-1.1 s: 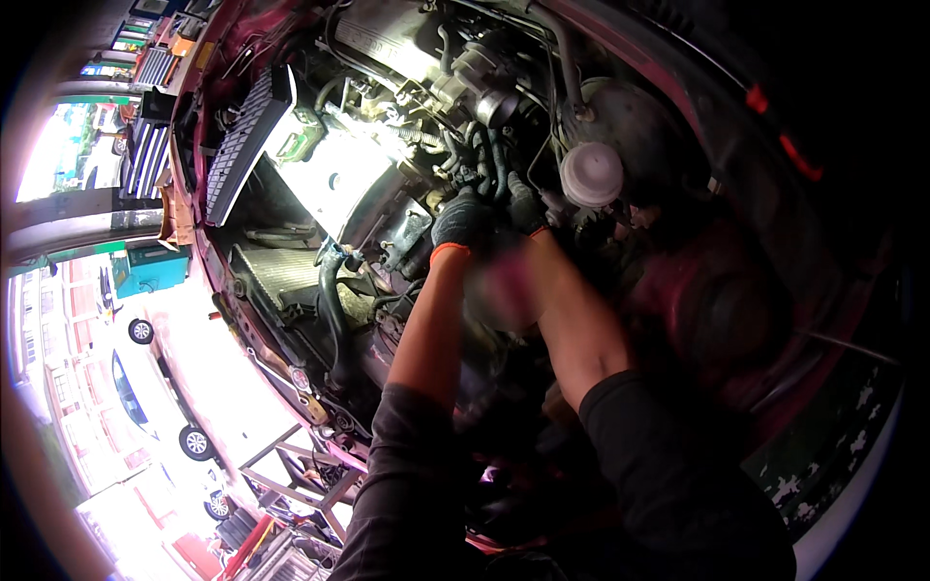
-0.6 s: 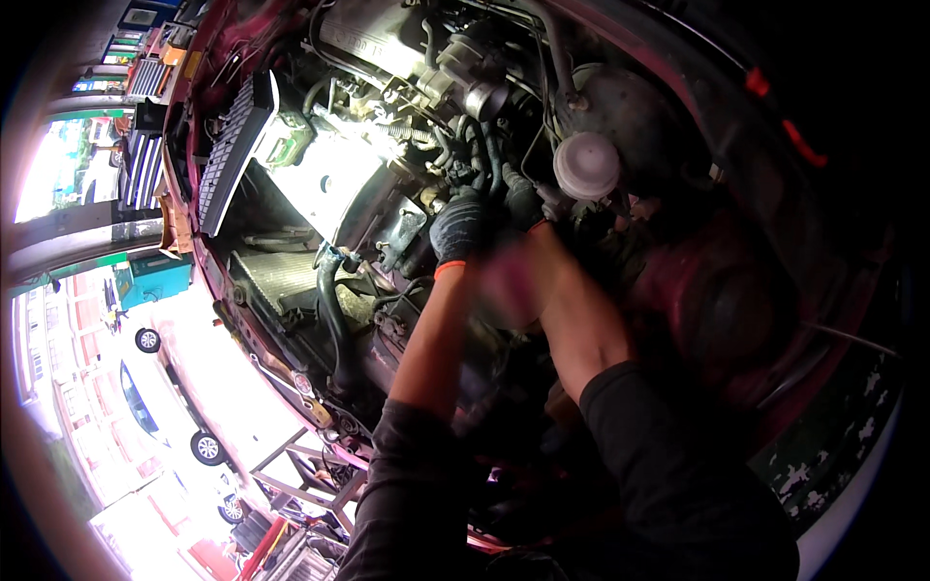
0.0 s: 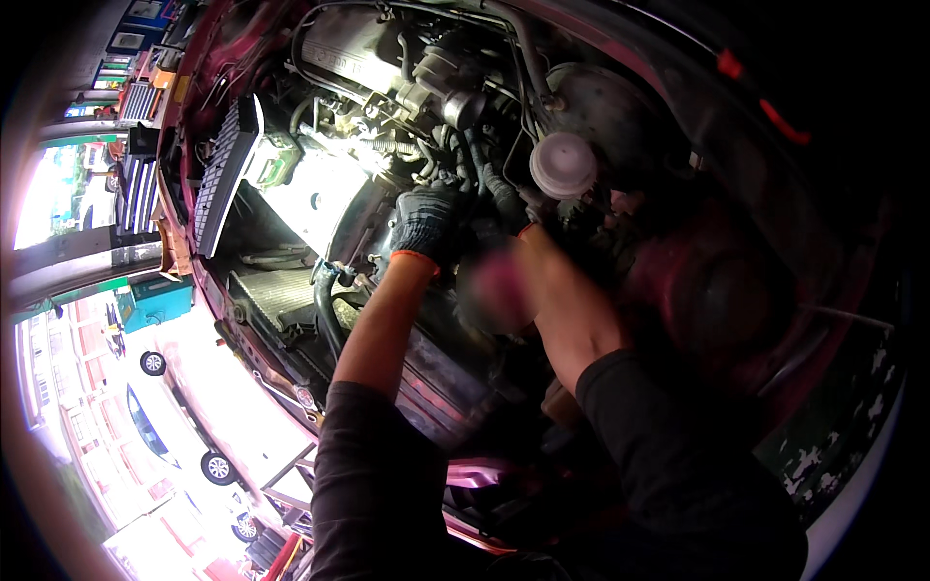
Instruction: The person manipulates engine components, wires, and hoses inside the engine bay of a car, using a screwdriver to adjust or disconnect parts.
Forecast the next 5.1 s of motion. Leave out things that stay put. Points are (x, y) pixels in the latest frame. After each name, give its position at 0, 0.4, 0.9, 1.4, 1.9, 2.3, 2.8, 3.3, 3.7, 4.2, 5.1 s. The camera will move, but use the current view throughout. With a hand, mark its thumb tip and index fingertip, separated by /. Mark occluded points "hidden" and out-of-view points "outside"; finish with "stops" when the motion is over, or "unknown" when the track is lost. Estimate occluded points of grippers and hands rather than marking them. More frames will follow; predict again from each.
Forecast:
small screwdriver: hidden hidden hidden hidden hidden (384, 267) (452, 314) (318, 487) (335, 481) (347, 481) (350, 506)
curved black rubber hose: (468, 184) (462, 176) (463, 175) (466, 187) (462, 201) (455, 210) stops
left hand: (469, 207)/(466, 186) (477, 197)/(463, 185) (475, 191)/(458, 184) (466, 205)/(453, 192) (424, 222)/(404, 215) (388, 292)/(381, 274) (468, 343)/(458, 319) (322, 491)/(324, 486) (341, 488)/(344, 484) (355, 488)/(355, 486) (360, 504)/(360, 501)
right hand: (479, 214)/(461, 215) (469, 179)/(452, 181) (475, 166)/(458, 158) (478, 171)/(474, 170) (471, 165)/(483, 135) (423, 160)/(419, 140) (424, 166)/(416, 153) (467, 168)/(457, 156) (445, 161)/(447, 165) (473, 219)/(474, 213) (490, 265)/(485, 235)

